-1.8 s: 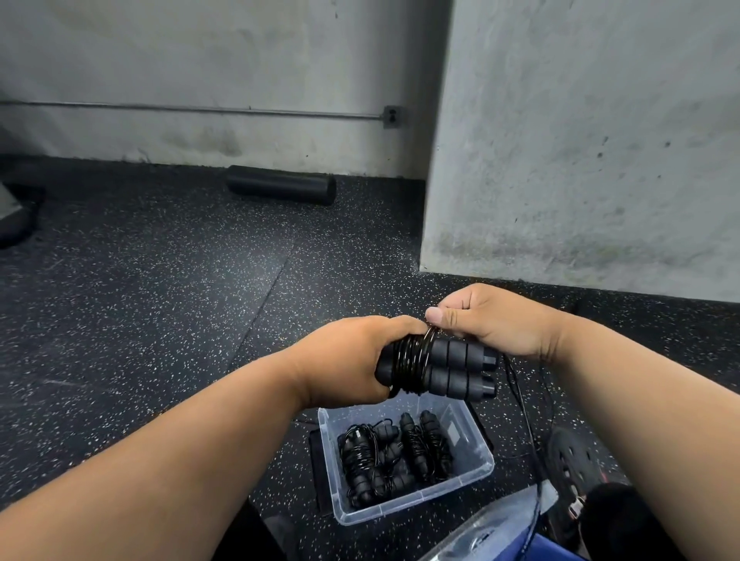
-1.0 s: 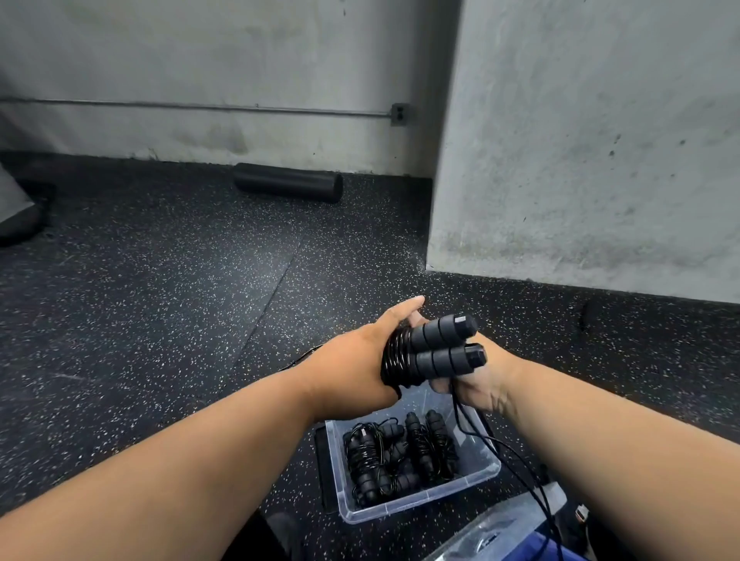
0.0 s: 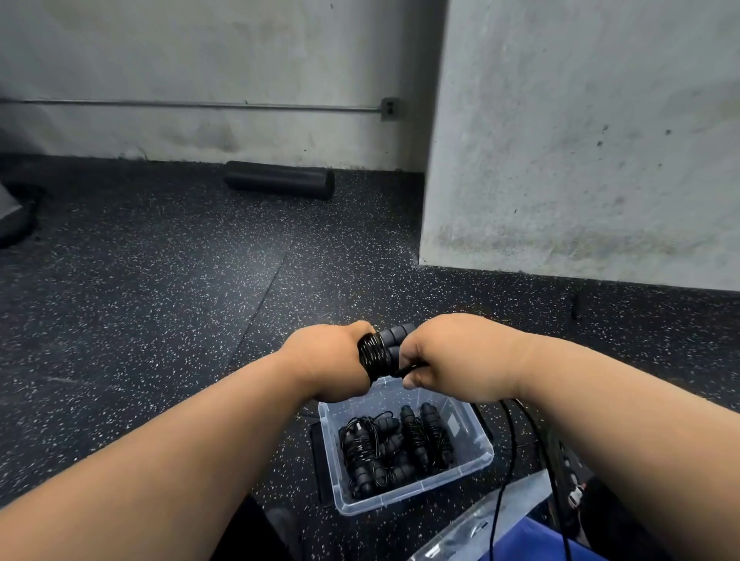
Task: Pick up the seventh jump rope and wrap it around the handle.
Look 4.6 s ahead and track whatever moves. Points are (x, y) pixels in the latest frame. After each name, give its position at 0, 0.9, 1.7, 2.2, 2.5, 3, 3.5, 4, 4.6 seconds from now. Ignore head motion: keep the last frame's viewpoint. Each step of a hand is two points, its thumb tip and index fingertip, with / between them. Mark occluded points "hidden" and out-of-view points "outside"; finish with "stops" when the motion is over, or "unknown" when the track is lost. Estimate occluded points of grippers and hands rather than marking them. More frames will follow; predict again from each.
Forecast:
black jump rope with foam handles: (386, 349) (428, 349) (407, 363) (462, 388) (470, 407) (484, 422) (529, 472) (483, 406) (405, 358)
left hand: (360, 371)/(369, 347) (387, 392)/(414, 332) (373, 384)/(418, 338) (405, 421)/(455, 378) (409, 437)/(460, 403) (423, 455)/(463, 415) (463, 517)/(515, 469) (468, 529)/(497, 363) (381, 419)/(413, 337)
right hand: (403, 377)/(408, 376) (417, 317)/(418, 338) (405, 352)/(431, 351) (447, 355)/(457, 352) (462, 352)/(482, 345) (476, 371)/(514, 359) (494, 418)/(514, 408) (495, 407)/(498, 433) (439, 403)/(464, 422)

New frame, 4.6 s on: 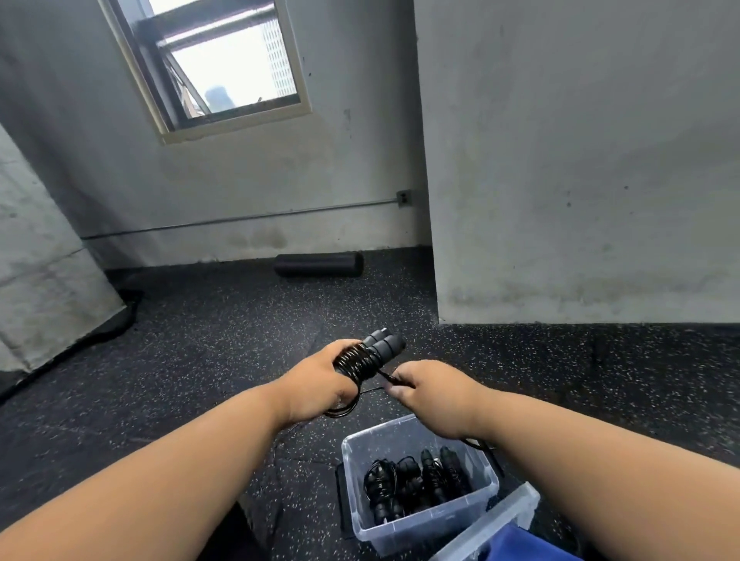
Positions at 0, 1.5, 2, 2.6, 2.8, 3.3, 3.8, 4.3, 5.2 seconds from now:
black jump rope with foam handles: (364, 359) (379, 427) (399, 413) (370, 382) (365, 375) (372, 380) (371, 375) (361, 371) (360, 378)
left hand: (349, 399)/(371, 347) (355, 464)/(390, 414) (367, 439)/(402, 409) (363, 406)/(380, 397) (360, 398)/(373, 391) (374, 405)/(386, 395) (374, 403)/(383, 381) (371, 394)/(371, 375) (375, 401)/(369, 383)
right hand: (388, 388)/(406, 401) (367, 399)/(381, 403) (395, 376)/(412, 389) (401, 371)/(420, 382) (427, 363)/(438, 372) (389, 391)/(380, 408) (402, 369)/(392, 377) (401, 367)/(393, 373) (371, 412)/(377, 404)

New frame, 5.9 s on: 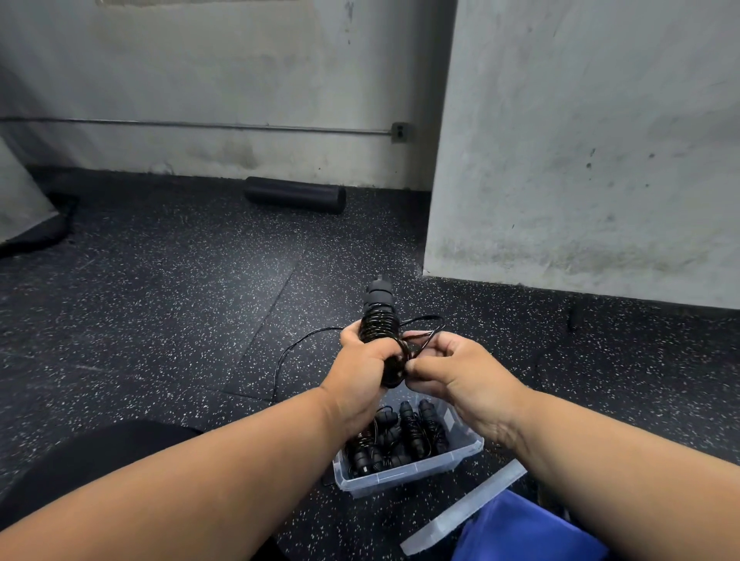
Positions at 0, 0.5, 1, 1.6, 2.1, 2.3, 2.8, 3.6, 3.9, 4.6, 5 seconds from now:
black jump rope with foam handles: (380, 326) (381, 326) (385, 327) (380, 330) (377, 328) (378, 329) (361, 324) (412, 347) (407, 363) (387, 356) (390, 372)
left hand: (399, 356)/(380, 323) (393, 349)/(388, 326) (399, 346)/(395, 331) (396, 338)/(394, 330) (395, 347)/(382, 334) (392, 352)/(377, 331) (377, 350)/(363, 323) (382, 353)/(441, 360) (397, 323)/(406, 320) (362, 307)/(376, 304) (365, 311)/(382, 314)
right hand: (404, 368)/(402, 352) (424, 330)/(423, 334) (405, 352)/(409, 350) (407, 341)/(429, 354) (384, 394)/(392, 387) (379, 385)/(386, 384) (462, 325)/(467, 317) (452, 300)/(452, 299) (439, 314)/(452, 324) (404, 348)/(419, 334) (399, 366)/(405, 364)

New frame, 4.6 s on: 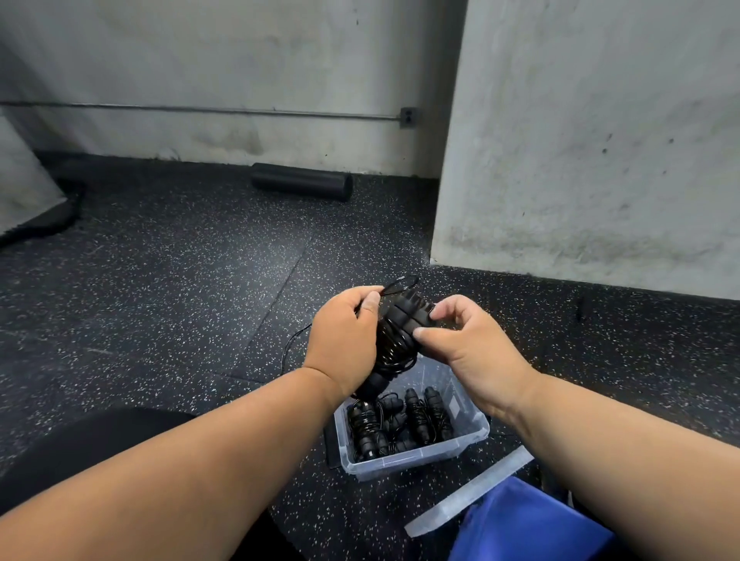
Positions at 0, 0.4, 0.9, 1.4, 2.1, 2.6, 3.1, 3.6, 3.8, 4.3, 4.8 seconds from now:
black jump rope with foam handles: (395, 341) (398, 358) (404, 361) (400, 373) (410, 375) (407, 370) (403, 365) (404, 360) (404, 360) (403, 374) (401, 375)
left hand: (371, 292)/(384, 289) (373, 297)/(390, 299) (383, 320)/(381, 340) (380, 338)/(371, 354) (413, 350)/(408, 336) (413, 354)/(409, 340) (404, 340)/(399, 334) (401, 334)/(393, 328) (399, 334)/(392, 328) (404, 343)/(399, 337) (401, 346)/(394, 341)
right hand: (412, 333)/(429, 320) (407, 352)/(413, 349) (418, 346)/(418, 353) (413, 360)/(410, 361) (417, 353)/(426, 358) (421, 353)/(424, 357) (420, 362)/(419, 353) (425, 363)/(418, 349) (422, 358)/(420, 350) (422, 368)/(423, 353) (417, 372)/(423, 358)

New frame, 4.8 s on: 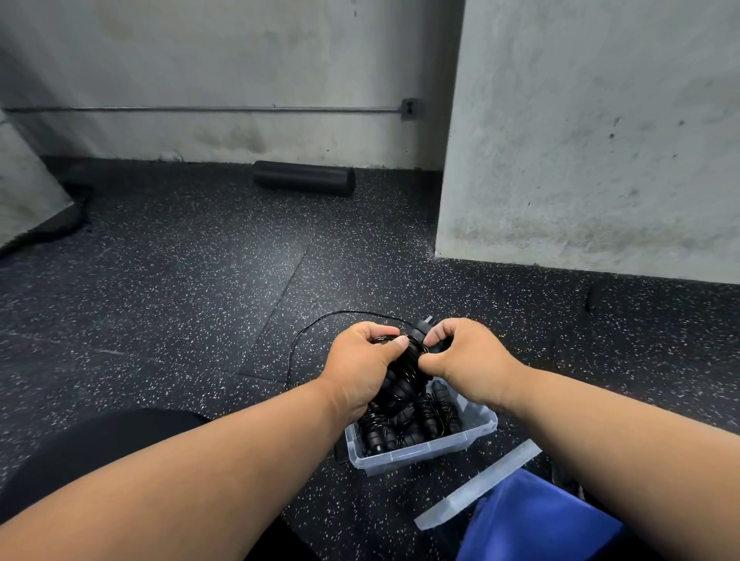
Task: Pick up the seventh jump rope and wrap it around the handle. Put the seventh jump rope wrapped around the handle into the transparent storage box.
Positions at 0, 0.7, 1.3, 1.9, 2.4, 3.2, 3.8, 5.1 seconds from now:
black jump rope with foam handles: (405, 369) (416, 363) (413, 352) (419, 355) (421, 360) (404, 353) (416, 368) (409, 391)
left hand: (404, 340)/(397, 335) (409, 334)/(409, 340) (402, 323)/(410, 319) (436, 354)/(420, 329) (417, 396)/(427, 340) (410, 391)/(395, 336) (396, 353)/(374, 312) (370, 362)/(362, 345)
right hand: (420, 366)/(427, 352) (422, 346)/(428, 335) (423, 330)/(425, 329) (433, 342)/(439, 345) (443, 326)/(446, 321) (424, 331)/(427, 335) (432, 341)/(432, 347) (440, 373)/(434, 373)

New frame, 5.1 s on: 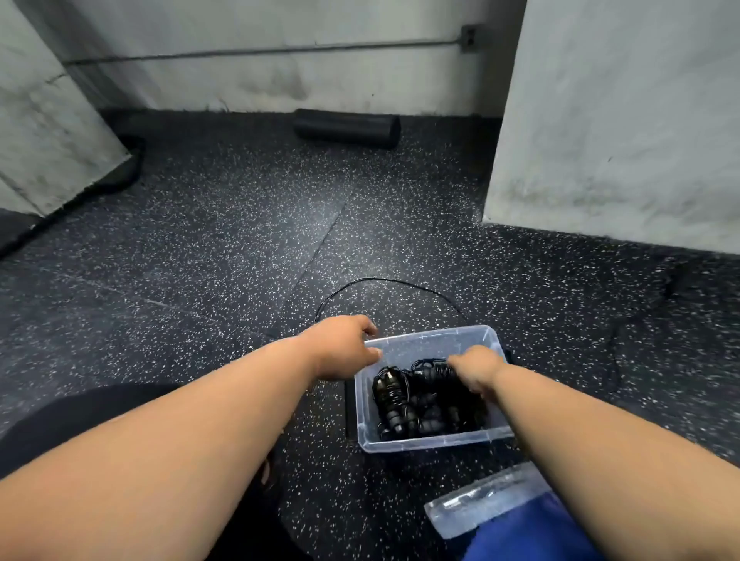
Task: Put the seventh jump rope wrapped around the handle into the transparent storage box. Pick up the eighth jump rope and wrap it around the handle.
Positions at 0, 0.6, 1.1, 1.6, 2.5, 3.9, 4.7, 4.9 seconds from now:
black jump rope with thin cord: (373, 279) (373, 279) (373, 279) (373, 279) (380, 273) (466, 195) (489, 227) (454, 214)
left hand: (380, 351)/(375, 328) (368, 400)/(363, 364) (337, 334)/(333, 305) (304, 308)/(304, 299) (324, 322)/(319, 316) (453, 229)/(461, 256) (434, 230)/(451, 246) (521, 325)/(525, 313)
right hand: (466, 364)/(461, 362) (497, 350)/(502, 364) (489, 358)/(491, 372) (428, 305)/(428, 312) (416, 291)/(415, 294) (471, 149)/(448, 157) (466, 222)/(476, 279) (453, 205)/(462, 254)

